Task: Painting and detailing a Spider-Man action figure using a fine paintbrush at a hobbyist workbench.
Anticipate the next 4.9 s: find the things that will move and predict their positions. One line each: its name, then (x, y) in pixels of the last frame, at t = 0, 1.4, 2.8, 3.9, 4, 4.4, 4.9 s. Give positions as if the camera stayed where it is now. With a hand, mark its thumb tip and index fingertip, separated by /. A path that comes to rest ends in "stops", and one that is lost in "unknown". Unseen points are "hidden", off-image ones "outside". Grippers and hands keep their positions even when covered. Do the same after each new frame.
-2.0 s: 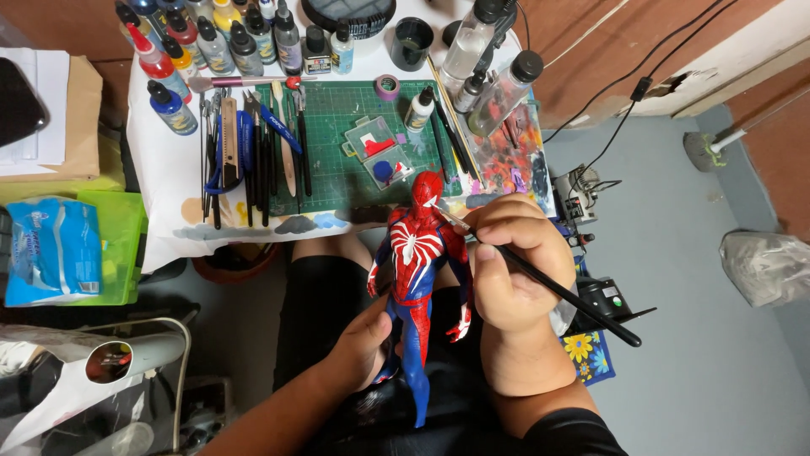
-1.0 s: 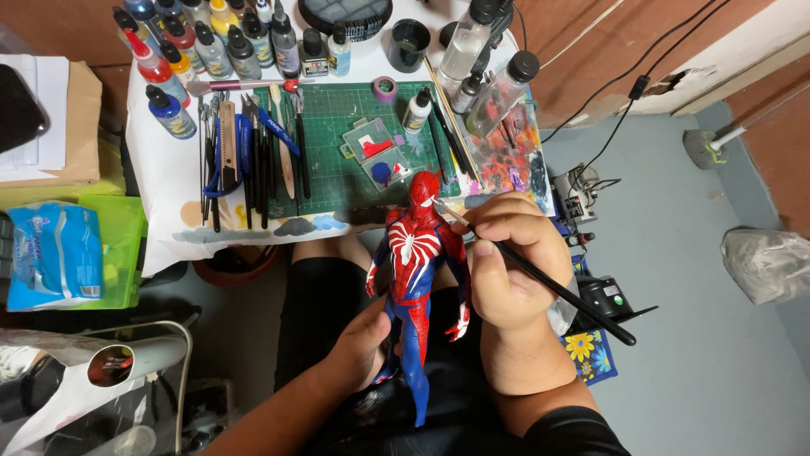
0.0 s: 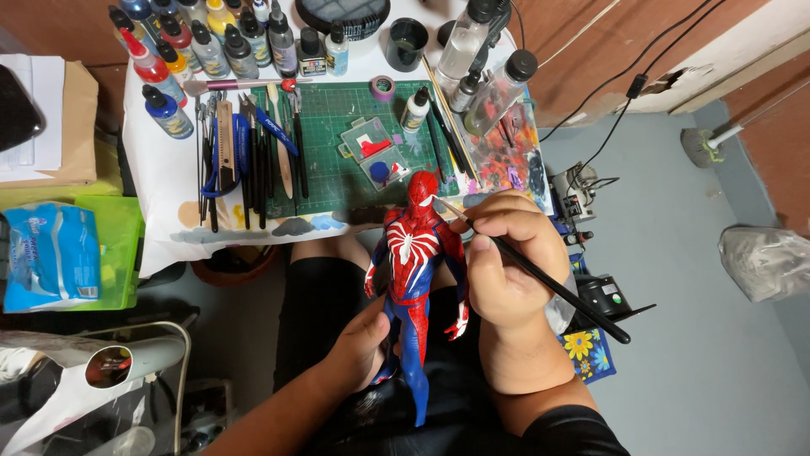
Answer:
Spider-Man action figure: (410, 286) (301, 246) (385, 285) (392, 291) stops
fine black-handled paintbrush: (530, 269) (432, 150) (540, 244) (543, 267) stops
left hand: (386, 316)/(417, 312) (308, 303)/(307, 283) (360, 355)/(370, 308) (363, 362)/(371, 335) stops
right hand: (480, 231)/(480, 229) (413, 155)/(416, 155) (484, 234)/(487, 226) (488, 245)/(486, 243) stops

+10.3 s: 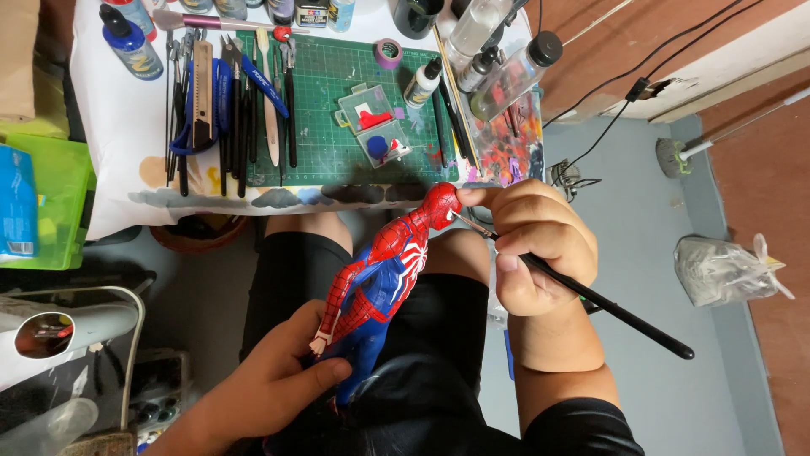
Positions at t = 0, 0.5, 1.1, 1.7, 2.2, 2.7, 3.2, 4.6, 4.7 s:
fine black-handled paintbrush: (573, 285) (571, 288) (573, 288) (577, 289) (575, 289) (579, 289) (586, 289) (575, 302) (575, 302)

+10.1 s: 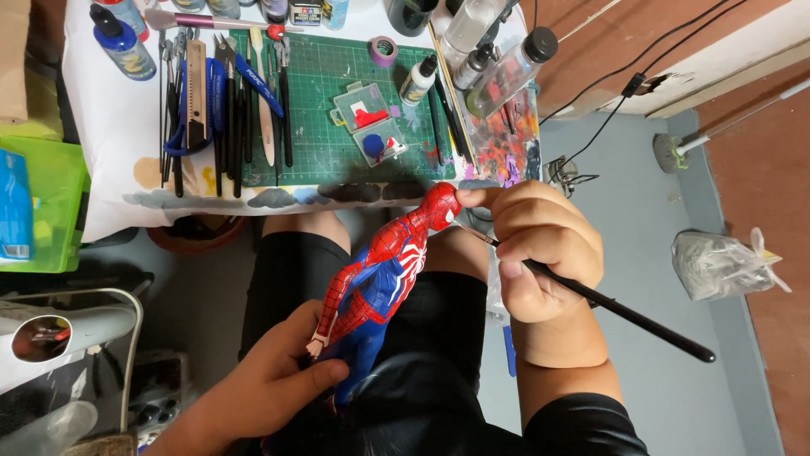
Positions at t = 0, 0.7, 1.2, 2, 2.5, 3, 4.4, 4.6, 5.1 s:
Spider-Man action figure: (381, 289) (380, 290) (380, 290) (381, 288) (375, 282) (369, 268) (375, 278) stops
fine black-handled paintbrush: (582, 290) (580, 290) (580, 291) (581, 289) (593, 262) (582, 207) (573, 259) stops
left hand: (343, 366)/(355, 328) (345, 366)/(354, 336) (343, 366)/(358, 331) (343, 365)/(353, 334) (339, 360)/(353, 302) (322, 329)/(341, 309) (327, 338)/(350, 317) stops
right hand: (508, 255)/(505, 254) (507, 256)/(503, 254) (508, 255)/(503, 254) (507, 252)/(502, 251) (518, 242)/(511, 239) (514, 196)/(505, 192) (497, 224)/(488, 229) stops

